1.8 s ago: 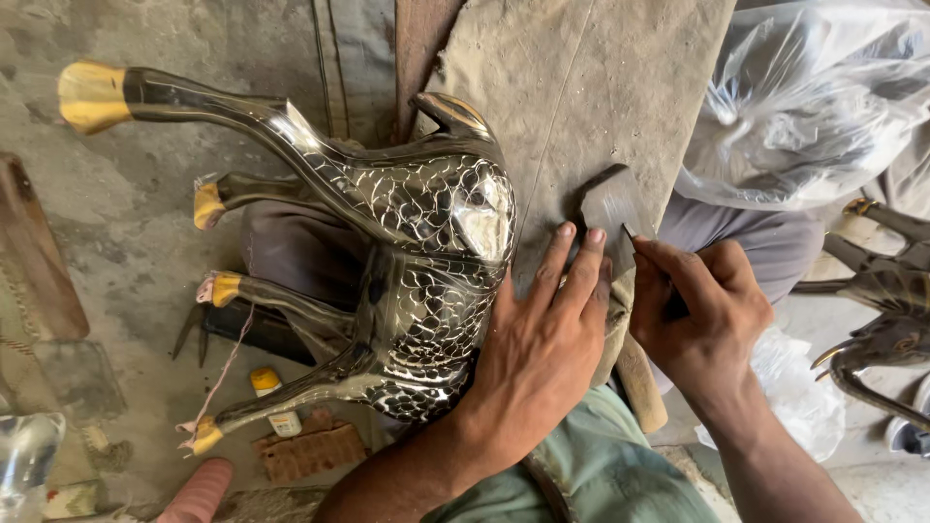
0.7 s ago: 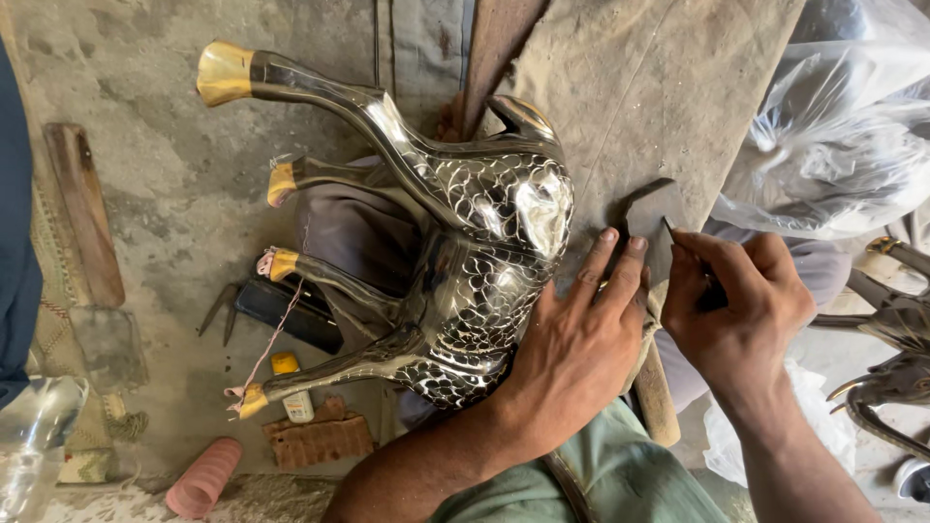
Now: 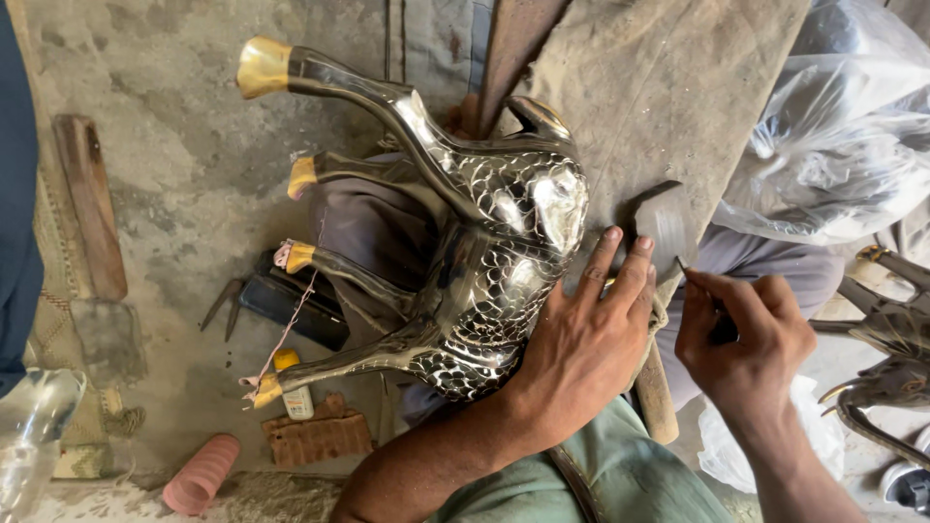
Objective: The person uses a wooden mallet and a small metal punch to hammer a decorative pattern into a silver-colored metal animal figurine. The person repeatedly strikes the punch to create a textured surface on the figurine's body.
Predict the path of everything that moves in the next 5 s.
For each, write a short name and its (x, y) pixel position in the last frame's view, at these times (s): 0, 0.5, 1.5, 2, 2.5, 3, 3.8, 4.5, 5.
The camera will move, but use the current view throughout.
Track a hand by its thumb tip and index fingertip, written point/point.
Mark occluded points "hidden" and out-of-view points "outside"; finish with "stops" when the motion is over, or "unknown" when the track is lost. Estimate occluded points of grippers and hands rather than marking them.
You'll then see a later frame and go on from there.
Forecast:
small metal punch: (684, 270) (680, 243) (676, 225) (677, 232) (681, 249) (682, 262) (674, 221) (675, 282) (683, 283)
left hand: (639, 317)/(642, 274) (633, 322)/(628, 293) (632, 327)/(632, 292) (631, 326)/(633, 287) (636, 326)/(637, 284) (636, 321)/(639, 275) (631, 330)/(633, 287) (632, 319)/(640, 269) (636, 325)/(645, 269)
right hand: (695, 274)/(695, 268) (693, 256)/(692, 250) (689, 248)/(687, 233) (688, 255)/(690, 244) (688, 263)/(691, 250) (692, 273)/(692, 260) (686, 242)/(688, 235) (678, 280)/(685, 272) (687, 285)/(692, 279)

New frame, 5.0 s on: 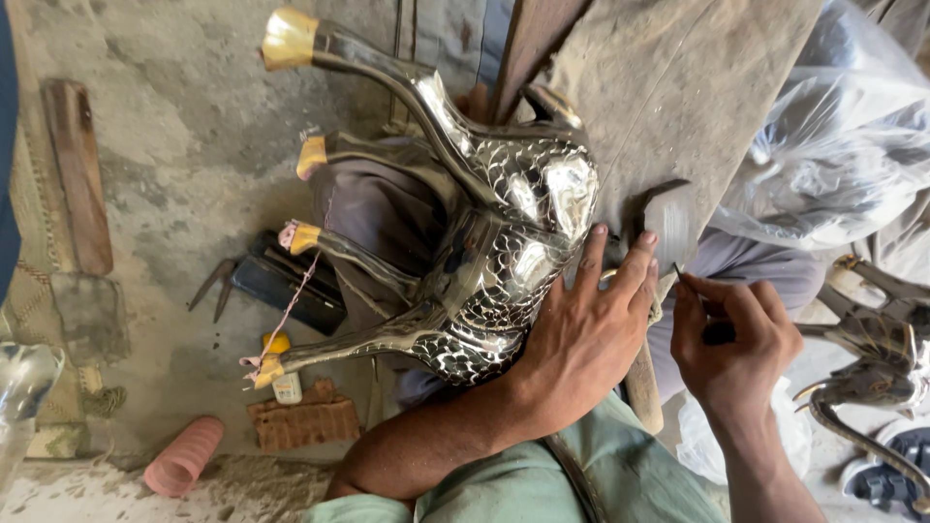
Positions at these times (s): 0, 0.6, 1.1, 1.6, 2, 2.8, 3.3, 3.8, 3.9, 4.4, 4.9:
small metal punch: (680, 275) (678, 252) (676, 243) (676, 244) (677, 266) (683, 281) (674, 267) (678, 267) (679, 259) (677, 238) (675, 215)
right hand: (684, 277)/(690, 271) (684, 256)/(692, 252) (682, 251)/(691, 246) (683, 256)/(690, 251) (684, 271)/(693, 266) (679, 297)/(690, 274) (679, 281)/(683, 270) (685, 269)/(683, 259) (684, 260)/(681, 251) (682, 247)/(684, 239) (683, 231)/(682, 229)

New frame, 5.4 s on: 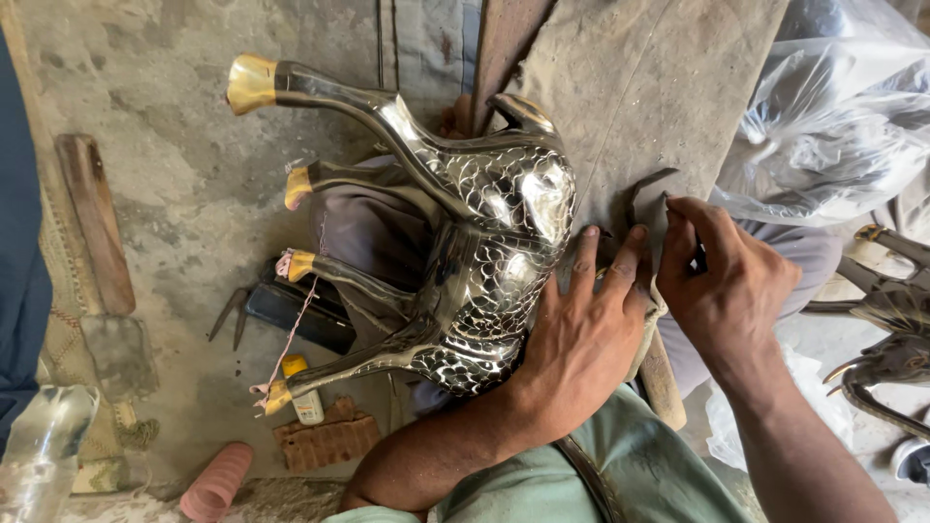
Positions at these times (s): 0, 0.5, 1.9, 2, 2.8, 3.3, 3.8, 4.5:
small metal punch: (668, 202) (663, 205) (662, 210) (666, 241) (666, 207) (676, 270) (670, 276) (656, 208)
left hand: (626, 316)/(634, 261) (625, 312)/(629, 273) (625, 318)/(628, 269) (628, 313)/(633, 261) (627, 315)/(632, 263) (624, 305)/(633, 248) (623, 309)/(627, 256) (617, 307)/(614, 275)
right hand: (679, 222)/(677, 219) (677, 225)/(673, 222) (671, 230)/(671, 227) (672, 249)/(673, 247) (674, 226)/(674, 220) (675, 284)/(683, 258) (668, 289)/(675, 263) (666, 228)/(670, 218)

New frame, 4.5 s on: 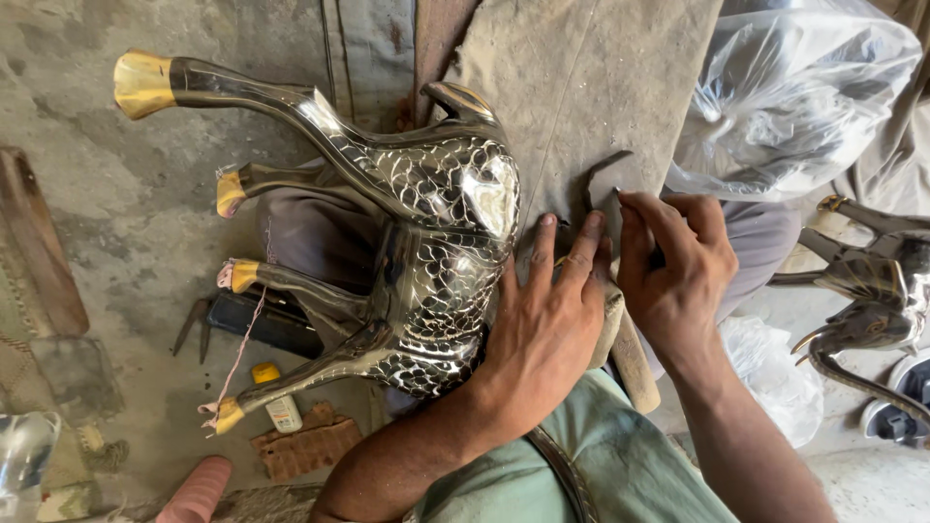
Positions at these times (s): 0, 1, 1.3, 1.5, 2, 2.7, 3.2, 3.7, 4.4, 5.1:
small metal punch: (620, 198) (624, 217) (623, 203) (626, 230) (632, 242) (628, 215) (630, 203) (627, 194) (636, 247) (626, 190)
left hand: (588, 301)/(585, 268) (592, 300)/(597, 252) (590, 301)/(596, 251) (595, 298)/(600, 247) (593, 295)/(603, 243) (592, 299)/(599, 252) (595, 297)/(603, 242) (594, 295)/(603, 242) (597, 294)/(602, 242) (594, 295)/(595, 259)
right hand: (632, 218)/(635, 207) (633, 228)/(634, 219) (633, 217)/(633, 208) (635, 235)/(638, 225) (639, 244)/(640, 236) (637, 225)/(638, 219) (641, 219)/(639, 211) (639, 211)/(638, 203) (639, 242)/(642, 236) (638, 212)/(639, 204)

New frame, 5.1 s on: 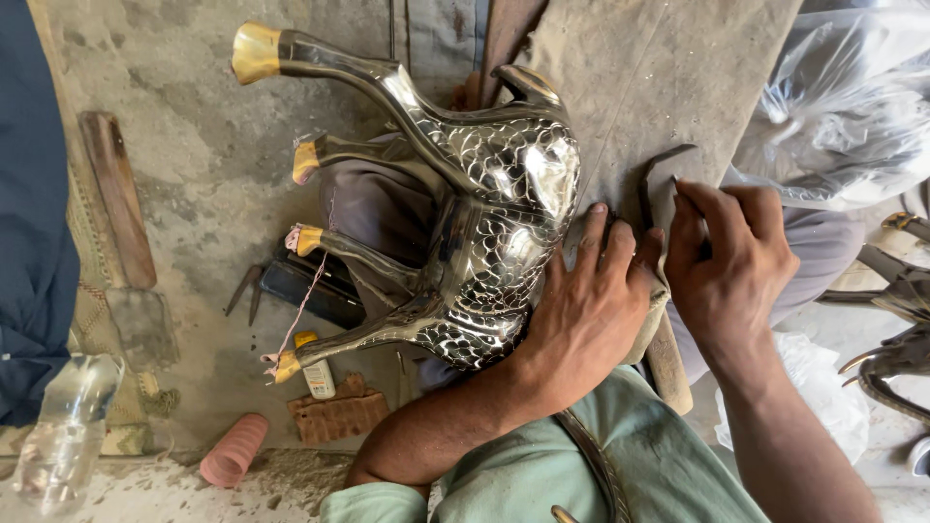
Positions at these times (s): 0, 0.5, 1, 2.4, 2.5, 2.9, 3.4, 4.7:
small metal punch: (677, 183) (693, 158) (697, 352) (412, 267) (434, 258) (507, 189) (536, 184) (540, 191)
wooden mallet stick: (667, 368) (667, 368) (667, 368) (764, 361) (788, 331) (904, 180) outside (746, 103)
left hand: (635, 288)/(638, 252) (638, 277)/(649, 234) (668, 400)/(675, 332) (455, 280)/(413, 231) (477, 276)/(437, 205) (551, 212)/(516, 154) (568, 219)/(538, 184) (566, 214)/(540, 180)
right hand: (688, 206)/(690, 198) (695, 197)/(716, 179) (709, 351)/(751, 334) (749, 344)/(774, 320) (744, 323)/(758, 311) (802, 239)/(855, 160) (873, 130)/outside (884, 85)/outside

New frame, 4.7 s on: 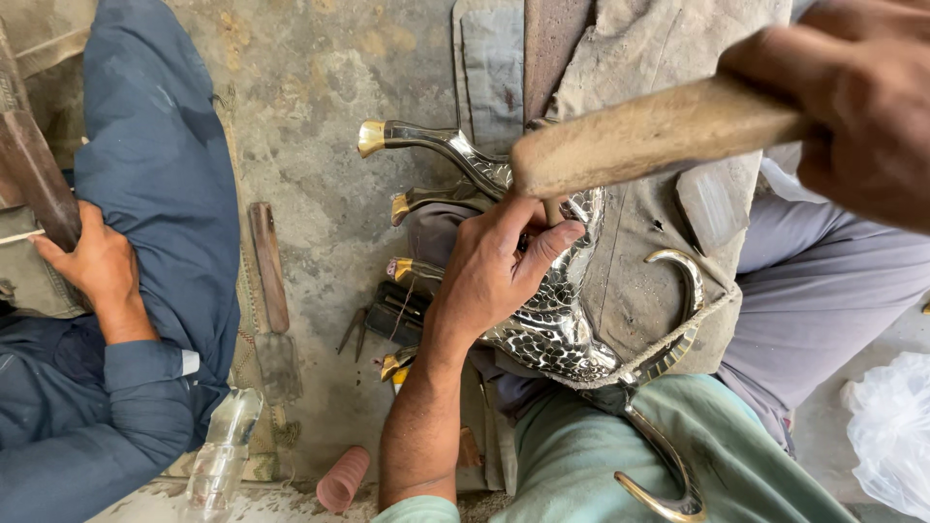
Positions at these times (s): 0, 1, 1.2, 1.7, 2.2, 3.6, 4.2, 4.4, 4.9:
small metal punch: (555, 214) (533, 198) (491, 211) (546, 238) (543, 233) (546, 224) (544, 229) (547, 233) (544, 225)
wooden mallet stick: (676, 128) (660, 108) (739, 98) (786, 93) (695, 72) (795, 67) (666, 138) (664, 148) (818, 70)
left hand: (577, 227)/(556, 206) (557, 218)/(541, 188) (523, 217)/(504, 192) (574, 251)/(551, 218) (572, 246)/(546, 216) (571, 243)/(553, 204) (570, 242)/(552, 214) (572, 245)/(554, 223) (569, 245)/(552, 204)
right hand: (809, 95)/(737, 44) (778, 148)/(747, 71) (746, 209)/(798, 102) (772, 194)/(800, 61) (788, 171)/(746, 87) (771, 150)/(746, 58) (791, 127)/(746, 75) (745, 135)/(717, 70) (762, 136)/(749, 60)

